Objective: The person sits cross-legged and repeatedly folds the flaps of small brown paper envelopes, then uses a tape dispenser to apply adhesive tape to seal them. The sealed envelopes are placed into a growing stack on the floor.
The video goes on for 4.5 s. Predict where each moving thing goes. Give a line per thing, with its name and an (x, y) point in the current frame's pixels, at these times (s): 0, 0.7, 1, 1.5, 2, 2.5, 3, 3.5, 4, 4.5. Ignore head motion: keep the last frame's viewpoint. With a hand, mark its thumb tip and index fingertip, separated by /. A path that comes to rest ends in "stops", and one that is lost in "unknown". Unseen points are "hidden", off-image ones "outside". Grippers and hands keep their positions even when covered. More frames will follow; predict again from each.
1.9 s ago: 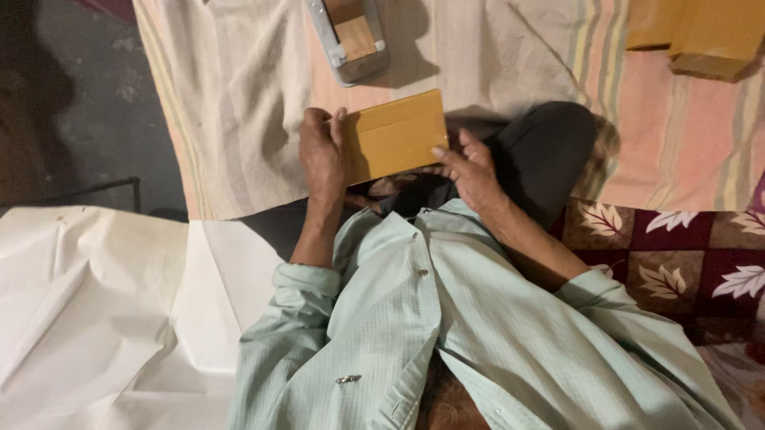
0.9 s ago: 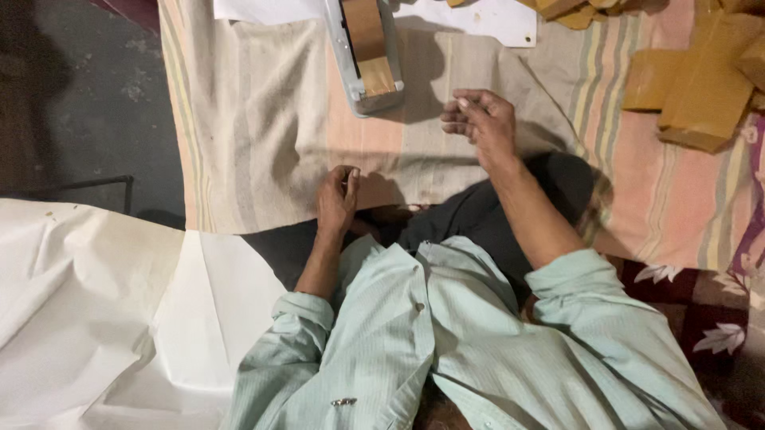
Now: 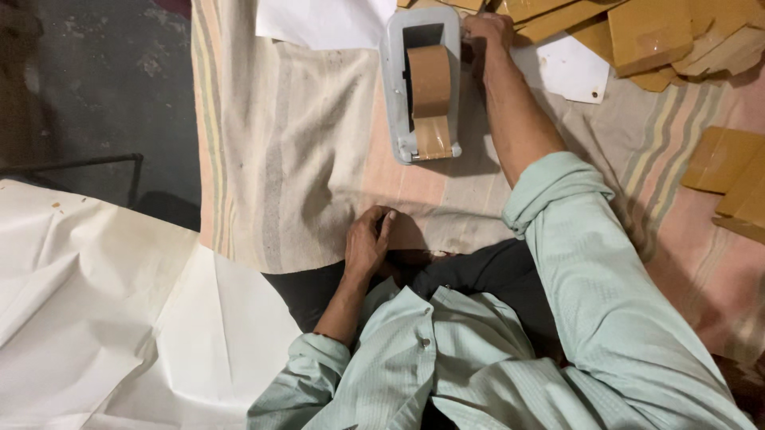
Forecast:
brown paper envelope: hidden (623, 221) (496, 206) (461, 234) (447, 242) (437, 250) (436, 251) (438, 263) (437, 257) (428, 233)
left hand: (393, 213)/(390, 211) (484, 248)/(458, 199) (482, 249)/(493, 220) (452, 229)/(415, 171) (432, 227)/(413, 178) (402, 209)/(416, 203) (419, 192)/(405, 155) (451, 226)/(447, 212) (444, 222)/(432, 202) (438, 187)/(429, 164)
right hand: (464, 17)/(468, 24) (706, 219)/(673, 212) (603, 271)/(587, 263) (507, 202)/(501, 184) (484, 215)/(509, 169) (473, 200)/(461, 205) (461, 202)/(459, 180) (461, 220)/(458, 211) (452, 110)/(464, 109) (430, 117)/(448, 142)

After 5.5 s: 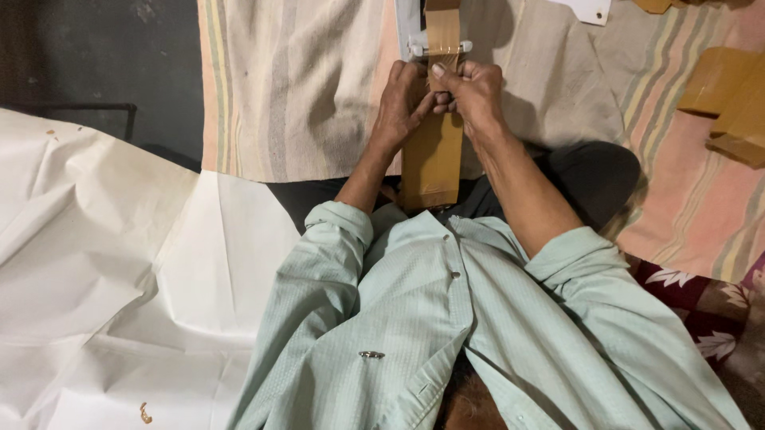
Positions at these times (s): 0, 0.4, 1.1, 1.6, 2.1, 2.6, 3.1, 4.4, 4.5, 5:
brown paper envelope: (432, 148) (427, 151) (435, 161) (436, 156) (436, 155) (437, 156) (432, 159) (446, 164) (445, 162) (436, 164)
left hand: (432, 96)/(426, 73) (429, 104)/(420, 72) (430, 123)/(418, 77) (426, 118)/(431, 90) (447, 94)/(428, 100) (452, 95)/(432, 104) (447, 96)/(428, 106) (448, 146)/(443, 111) (449, 143)/(441, 112) (460, 125)/(453, 94)
right hand: (437, 70)/(439, 79) (436, 99)/(438, 103) (438, 110)/(468, 84) (440, 113)/(472, 95) (439, 118)/(473, 97) (447, 118)/(485, 88) (442, 141)/(479, 105) (456, 132)/(474, 111) (461, 127)/(470, 110) (480, 102)/(461, 96)

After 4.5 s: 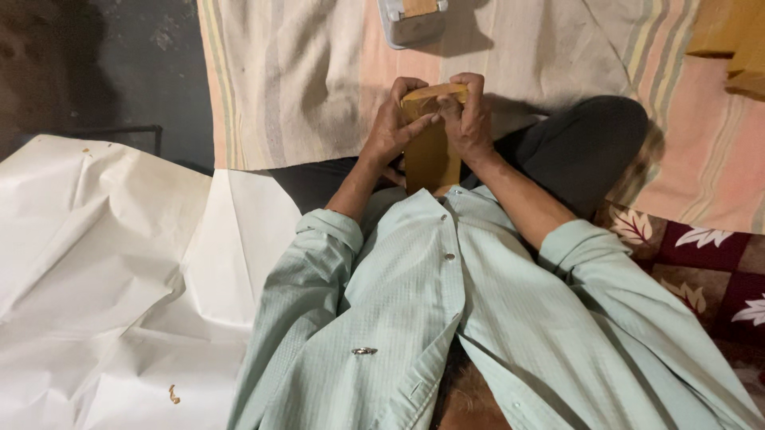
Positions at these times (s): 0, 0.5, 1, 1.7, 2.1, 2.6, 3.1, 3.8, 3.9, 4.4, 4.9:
brown paper envelope: (433, 137) (427, 141) (415, 86) (425, 83) (451, 106) (454, 128) (453, 131) (457, 134) (458, 134) (457, 137) (456, 145)
left hand: (435, 117)/(424, 86) (444, 97)/(435, 66) (349, 78)/(349, 86) (477, 113)/(490, 48) (448, 103)/(462, 45) (449, 73)/(430, 39) (440, 70)/(445, 80) (449, 72)/(437, 38) (452, 72)/(440, 33) (447, 78)/(446, 35) (457, 80)/(460, 89)
right hand: (443, 98)/(454, 80) (462, 70)/(445, 67) (488, 94)/(493, 79) (504, 95)/(510, 60) (508, 79)/(518, 45) (497, 75)/(481, 54) (484, 83)/(483, 57) (497, 67)/(492, 52) (497, 71)/(492, 55) (491, 86)/(483, 75) (501, 101)/(485, 67)

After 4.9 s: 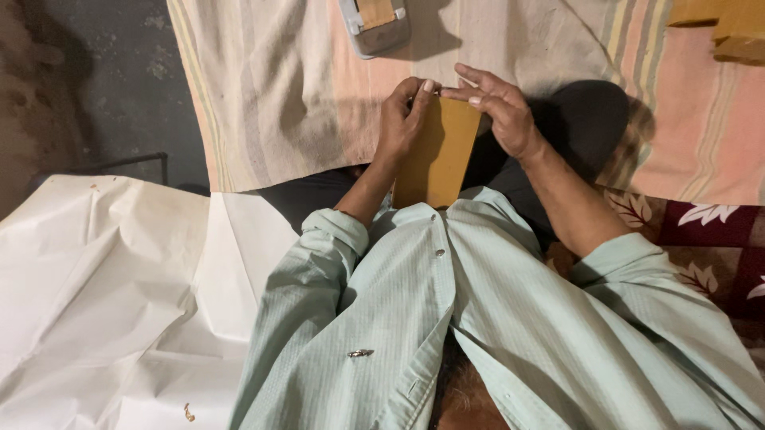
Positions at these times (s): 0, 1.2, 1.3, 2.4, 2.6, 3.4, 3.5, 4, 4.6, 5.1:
brown paper envelope: (436, 148) (404, 80) (402, 81) (410, 91) (411, 93) (406, 81) (406, 77) (408, 76) (409, 80) (412, 86)
left hand: (429, 85)/(435, 93) (366, 88)/(339, 75) (366, 76)/(336, 64) (400, 136)/(369, 64) (394, 120)/(371, 56) (396, 133)/(365, 54) (397, 124)/(366, 51) (394, 122)/(366, 51) (395, 127)/(366, 55) (375, 74)/(352, 64)
right hand: (475, 100)/(455, 69) (439, 74)/(455, 31) (435, 76)/(453, 31) (427, 136)/(441, 53) (396, 133)/(391, 70) (424, 110)/(442, 59) (445, 81)/(454, 35) (438, 94)/(453, 46) (463, 92)/(440, 45) (433, 37)/(440, 32)

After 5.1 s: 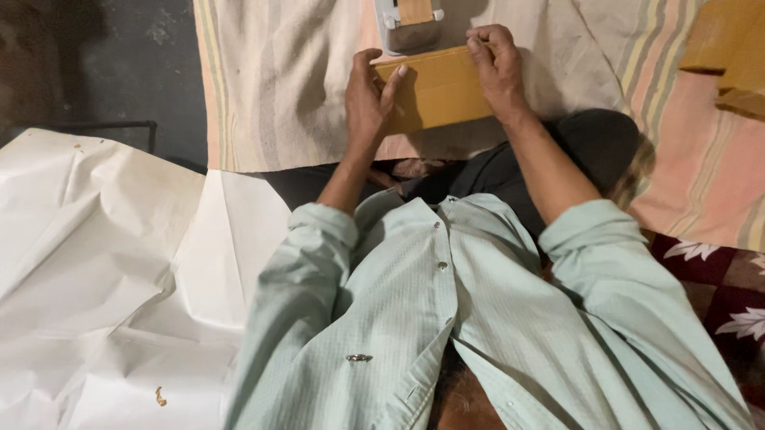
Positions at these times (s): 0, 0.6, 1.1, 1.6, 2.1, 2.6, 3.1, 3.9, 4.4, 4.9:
brown paper envelope: (435, 90) (429, 76) (424, 82) (423, 85) (426, 86) (420, 81) (421, 82) stops
left hand: (401, 71)/(376, 57) (433, 86)/(375, 39) (381, 95)/(376, 62) (388, 99)/(393, 63) (385, 100)/(392, 65) (382, 95)/(389, 60) (378, 98)/(388, 61) (394, 105)/(406, 69) (400, 109)/(403, 74) (380, 103)/(406, 62)
right hand: (465, 43)/(472, 39) (465, 42)/(468, 33) (464, 47)/(469, 32) (442, 94)/(470, 52) (451, 130)/(470, 74) (457, 164)/(462, 125) (466, 120)/(473, 55) (485, 114)/(485, 74) (414, 96)/(415, 60) (459, 120)/(470, 82)

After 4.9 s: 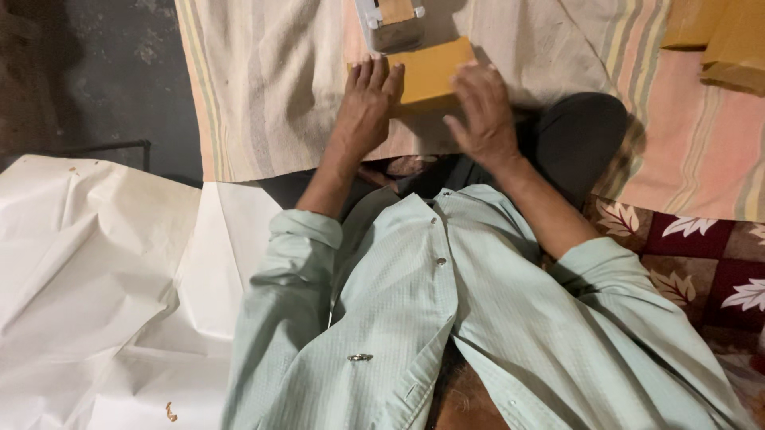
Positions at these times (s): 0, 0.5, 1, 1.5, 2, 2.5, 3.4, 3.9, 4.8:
brown paper envelope: (414, 76) (438, 99) (456, 69) (463, 76) (478, 82) hidden hidden hidden hidden
left hand: (370, 104)/(393, 62) (393, 119)/(385, 79) (409, 113)/(402, 92) (414, 111)/(410, 108) (425, 116)/(422, 103) (406, 144)/(405, 136) (396, 134)/(398, 141) (397, 136)/(401, 141) (455, 118)/(392, 61)
right hand: (449, 116)/(457, 78) (484, 86)/(482, 76) (433, 140)/(424, 135) (432, 142)/(425, 136) (445, 139)/(442, 127) outside unknown

